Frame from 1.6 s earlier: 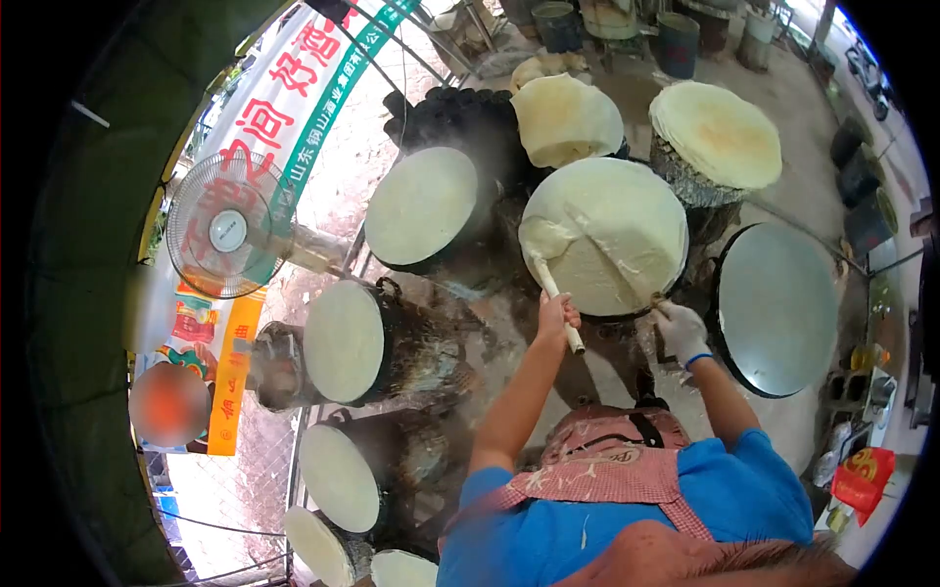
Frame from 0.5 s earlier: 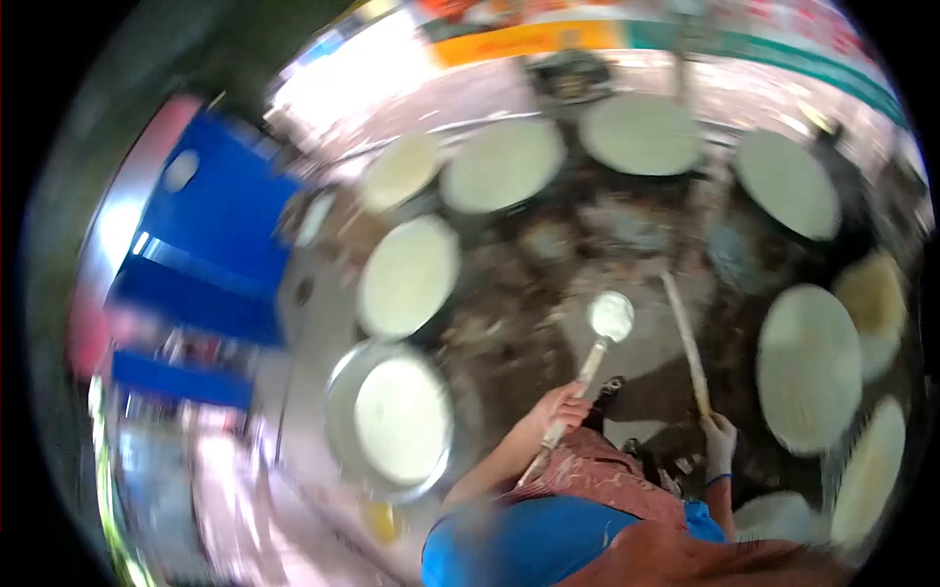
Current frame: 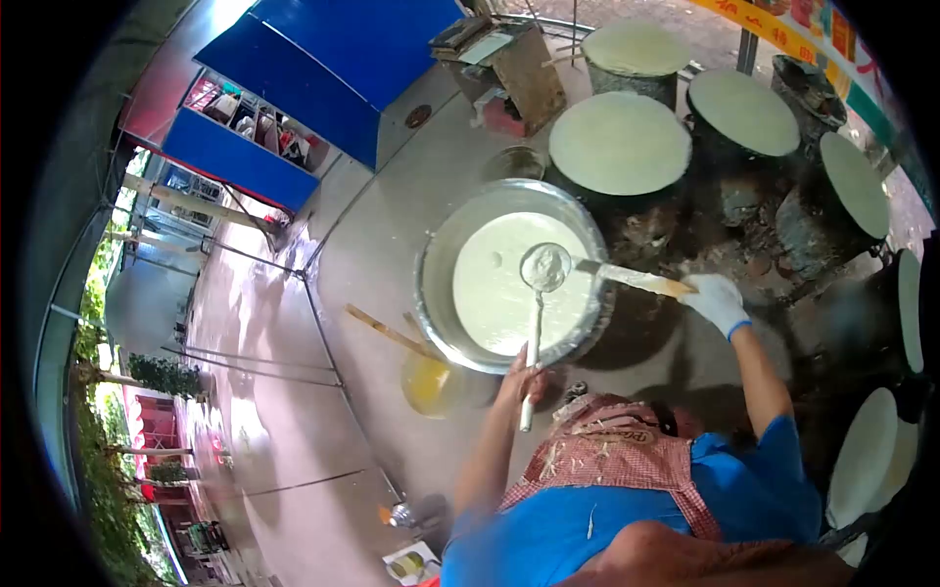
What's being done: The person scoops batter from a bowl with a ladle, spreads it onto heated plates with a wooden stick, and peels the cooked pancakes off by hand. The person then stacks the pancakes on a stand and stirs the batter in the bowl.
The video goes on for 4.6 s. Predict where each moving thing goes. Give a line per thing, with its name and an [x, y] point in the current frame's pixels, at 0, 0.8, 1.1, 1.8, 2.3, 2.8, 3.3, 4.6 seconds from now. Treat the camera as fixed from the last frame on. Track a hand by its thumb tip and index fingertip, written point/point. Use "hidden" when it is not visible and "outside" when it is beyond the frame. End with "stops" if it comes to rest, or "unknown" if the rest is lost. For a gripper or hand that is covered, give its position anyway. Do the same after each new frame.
metal ladle with wooden handle: [536, 316] [353, 221] [380, 208] [750, 496] outside outside [788, 527] [770, 467]
flat wooden spreading stick: [634, 279] [508, 206] [500, 216] [684, 548] outside outside outside outside
left hand: [541, 367]/[530, 341] [355, 262]/[359, 246] [380, 269]/[384, 255] [740, 486]/[734, 476] outside/[756, 585] [794, 582]/outside [773, 501]/[789, 507] [733, 465]/[757, 455]
right hand: [684, 298]/[690, 293] [572, 267]/[590, 246] [558, 290]/[566, 282] [630, 583]/[630, 576] outside outside outside outside

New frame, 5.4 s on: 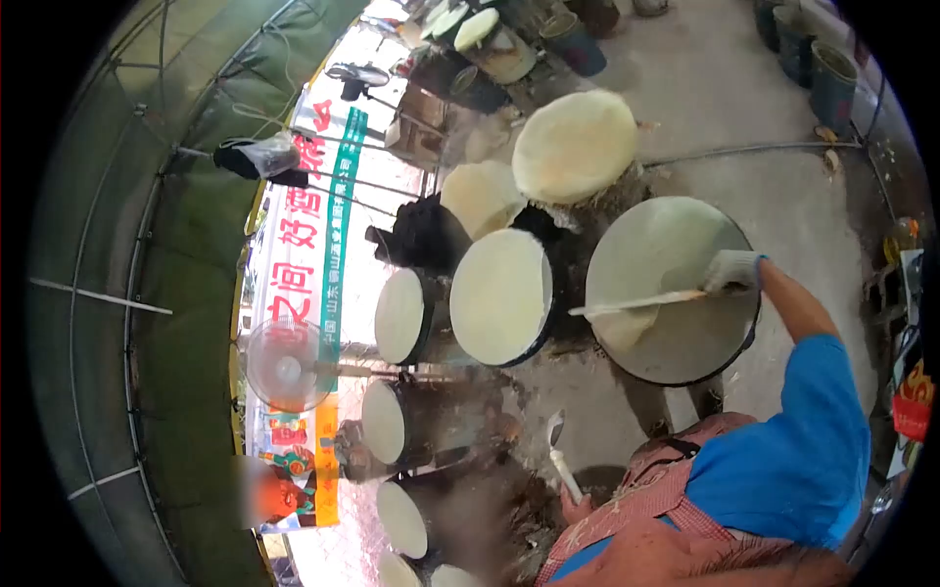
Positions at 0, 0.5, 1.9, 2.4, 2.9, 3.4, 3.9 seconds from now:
metal ladle with wooden handle: [560, 461] [551, 482] [536, 507] [580, 482] [595, 476] [566, 486] [566, 453]
flat wooden spreading stick: [640, 302] [652, 333] [681, 409] [745, 344] [729, 237] [694, 359] [690, 323]
left hand: [584, 494]/[562, 478] [579, 515]/[556, 498] [536, 541]/[538, 550] [573, 514]/[567, 527] [586, 511]/[582, 529] [561, 507]/[557, 519] [563, 473]/[558, 485]
right hand: [724, 296]/[732, 293] [728, 307]/[737, 306] [694, 446]/[700, 432] [756, 393]/[761, 389] [755, 294]/[757, 289] [712, 407]/[711, 400] [735, 370]/[741, 362]

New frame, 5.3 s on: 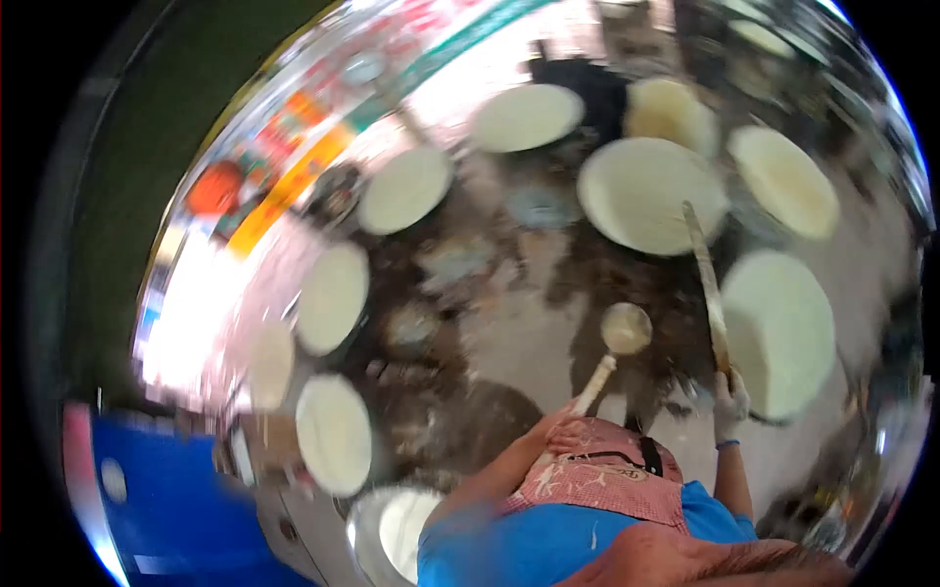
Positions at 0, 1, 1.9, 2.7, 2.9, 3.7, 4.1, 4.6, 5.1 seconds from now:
metal ladle with wooden handle: [599, 379] [435, 471] [447, 467] [409, 449] [398, 455] [381, 496] [463, 548] outside outside
flat wooden spreading stick: [708, 291] [369, 363] [385, 443] [188, 437] [200, 336] [261, 410] [392, 524] [386, 545] outside
large thin round pancake: [333, 433] [333, 433] [333, 433] [251, 435] [240, 385] [272, 361] stops
left hand: [574, 404]/[585, 408] [460, 480]/[469, 489] [472, 468]/[475, 462] [423, 435]/[421, 427] [406, 442]/[405, 435] [394, 486]/[395, 479] [467, 544]/[471, 541] outside outside
right hand: [723, 376]/[730, 366] [404, 336]/[406, 325] [346, 396]/[343, 401] [209, 405]/[209, 401] [224, 341]/[230, 339] [274, 377]/[275, 374] [370, 499]/[370, 491] [385, 505]/[378, 493] [301, 546]/[295, 546]

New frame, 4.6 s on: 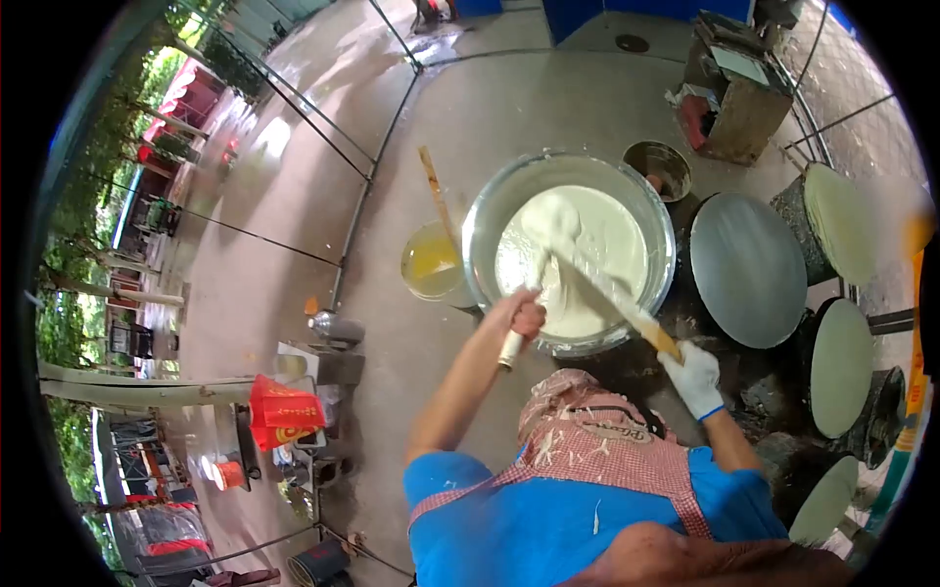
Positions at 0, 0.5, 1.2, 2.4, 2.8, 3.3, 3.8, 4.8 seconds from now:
metal ladle with wooden handle: [536, 279] [433, 82] [697, 322] [741, 230] [673, 283] [679, 282] [652, 292] [599, 349]
flat wooden spreading stick: [617, 298] [624, 113] [723, 382] [783, 251] [797, 288] [788, 270] [772, 283] [800, 242]
left hand: [536, 289]/[518, 305] [443, 167]/[425, 129] [679, 318]/[694, 330] [714, 271]/[723, 237] [640, 328]/[654, 293] [651, 332]/[661, 295] [634, 351]/[631, 316] [603, 408]/[594, 375]
right hand: [662, 358]/[678, 355] [695, 253]/[697, 227] [731, 444]/[732, 447] [779, 299]/[777, 302] [790, 335]/[790, 333] [785, 330]/[781, 330] [790, 336]/[789, 343] [813, 291]/[810, 298]

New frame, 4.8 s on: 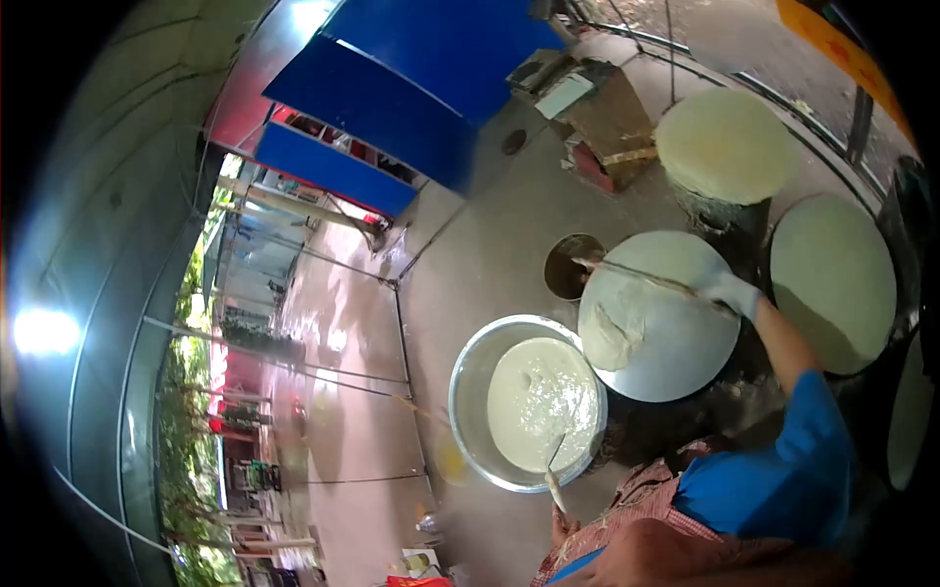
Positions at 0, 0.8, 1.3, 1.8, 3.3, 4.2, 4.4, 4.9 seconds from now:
metal ladle with wooden handle: [554, 481] [535, 498] [496, 514] [510, 506] [561, 485] [565, 422] [580, 402] [577, 458]
flat wooden spreading stick: [646, 277] [726, 377] [650, 424] [688, 401] [696, 344] [698, 352] [733, 347] [642, 424]
left hand: [580, 520]/[558, 501] [553, 534]/[537, 516] [506, 550]/[495, 525] [521, 545]/[522, 547] [558, 519]/[554, 531] [565, 438]/[557, 452] [587, 419]/[583, 430] [566, 480]/[559, 490]
right hand: [698, 304]/[704, 309] [797, 383]/[794, 377] [668, 481]/[678, 472] [694, 449]/[699, 441] [713, 387]/[716, 379] [727, 400]/[736, 395] [745, 413]/[751, 409] [668, 499]/[680, 494]

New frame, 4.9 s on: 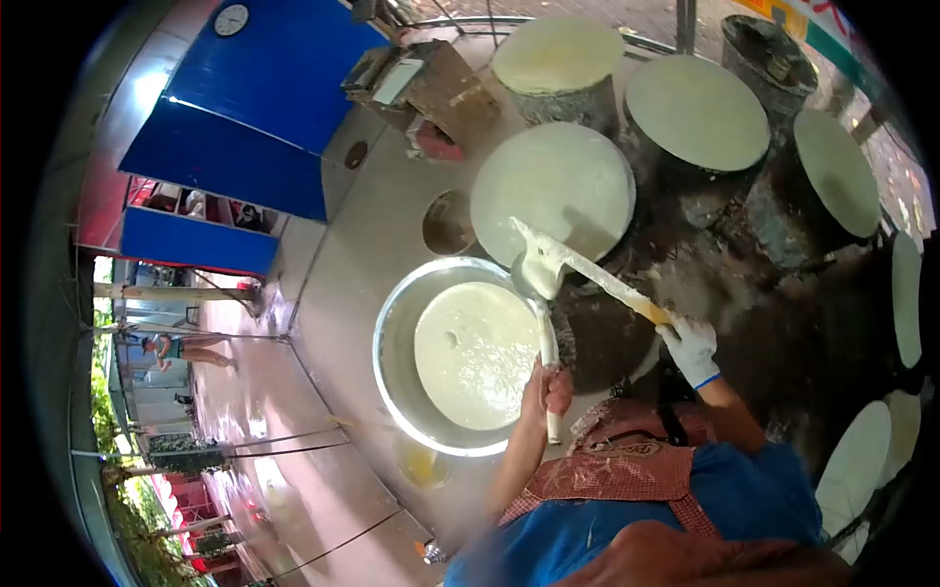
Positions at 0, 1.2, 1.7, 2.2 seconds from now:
metal ladle with wooden handle: [546, 335] [834, 417] [810, 372] [814, 343]
flat wooden spreading stick: [590, 271] [813, 483] [838, 458] hidden
large thin round pancake: [853, 467] [861, 484] [874, 468] hidden
left hand: [550, 366]/[549, 381] [815, 427]/[819, 436] [797, 379]/[798, 384] [799, 353]/[807, 360]
right hand: [663, 330]/[672, 317] [818, 527]/[822, 522] [859, 503]/[862, 501] unknown

